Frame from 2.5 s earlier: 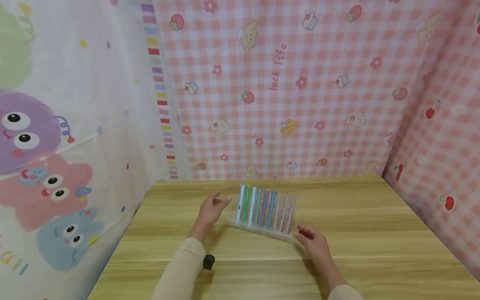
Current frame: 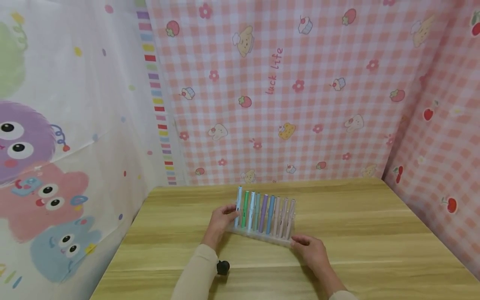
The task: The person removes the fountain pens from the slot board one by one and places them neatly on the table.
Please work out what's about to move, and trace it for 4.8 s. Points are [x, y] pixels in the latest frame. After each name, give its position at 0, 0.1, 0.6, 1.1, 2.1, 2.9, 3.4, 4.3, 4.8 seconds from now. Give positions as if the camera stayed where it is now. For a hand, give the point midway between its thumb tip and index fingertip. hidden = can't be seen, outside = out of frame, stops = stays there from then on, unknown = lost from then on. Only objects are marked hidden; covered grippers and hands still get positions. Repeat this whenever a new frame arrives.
pale blue fountain pen: [239, 206] [236, 202] [211, 200] [200, 216] [200, 225] [200, 230] [207, 230] stops
left hand: [238, 207] [236, 203] [213, 198] [203, 212] [207, 219] [208, 221] [208, 221] [216, 206] [229, 206]

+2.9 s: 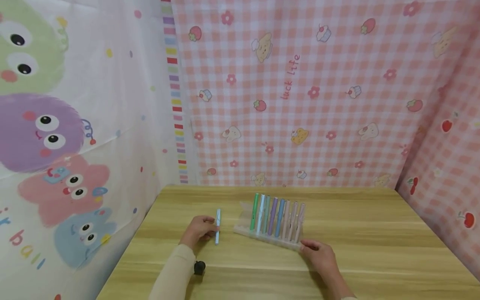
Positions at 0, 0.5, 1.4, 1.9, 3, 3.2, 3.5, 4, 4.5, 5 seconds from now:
bright green fountain pen: [254, 212] [254, 212] [254, 212] [254, 212] [254, 212] [254, 212] [254, 212] [248, 205] [235, 202] [223, 202]
left hand: [217, 221] [217, 220] [226, 206] [239, 207] [253, 211] [253, 211] [253, 210] [248, 202] [237, 199] [225, 200]

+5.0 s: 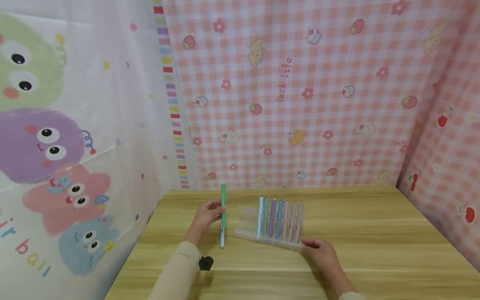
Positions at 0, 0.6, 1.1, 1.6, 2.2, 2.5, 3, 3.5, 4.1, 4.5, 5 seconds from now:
bright green fountain pen: [223, 206] [215, 213] [209, 222] [211, 227] [209, 228] [209, 230] [209, 229] [212, 232] [215, 229] stops
left hand: [225, 203] [216, 209] [211, 218] [214, 222] [216, 223] [216, 224] [216, 223] [217, 223] [217, 219] [220, 215] [230, 211]

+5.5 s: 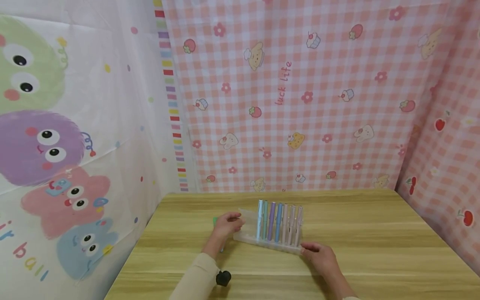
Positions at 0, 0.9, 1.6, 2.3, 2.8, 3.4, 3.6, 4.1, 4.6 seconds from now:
light blue fountain pen: [259, 219] [259, 219] [260, 219] [257, 218] [251, 210] [236, 207] [232, 207] [221, 212] [206, 221]
left hand: [241, 215] [256, 220] [258, 221] [257, 218] [251, 209] [237, 206] [233, 206] [222, 210] [208, 218]

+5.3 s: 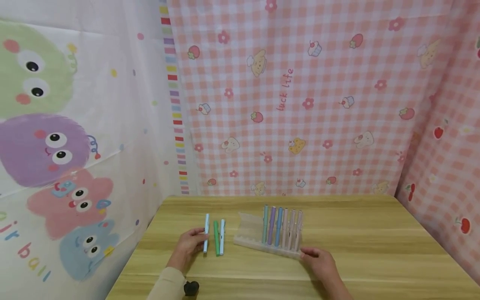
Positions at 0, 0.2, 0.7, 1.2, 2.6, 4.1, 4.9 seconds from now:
left hand: [208, 228] [208, 228] [211, 232] [208, 232] [220, 217] [253, 222] [262, 224]

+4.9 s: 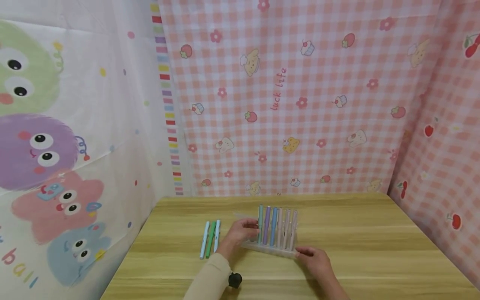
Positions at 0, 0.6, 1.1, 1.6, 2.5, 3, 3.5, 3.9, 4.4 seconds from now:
gray-green fountain pen: [260, 224] [261, 225] [260, 224] [260, 225] [237, 210] [215, 211] [204, 218] [195, 224] [192, 233]
left hand: [257, 224] [258, 224] [259, 225] [260, 225] [237, 208] [217, 210] [205, 215] [197, 221] [194, 229]

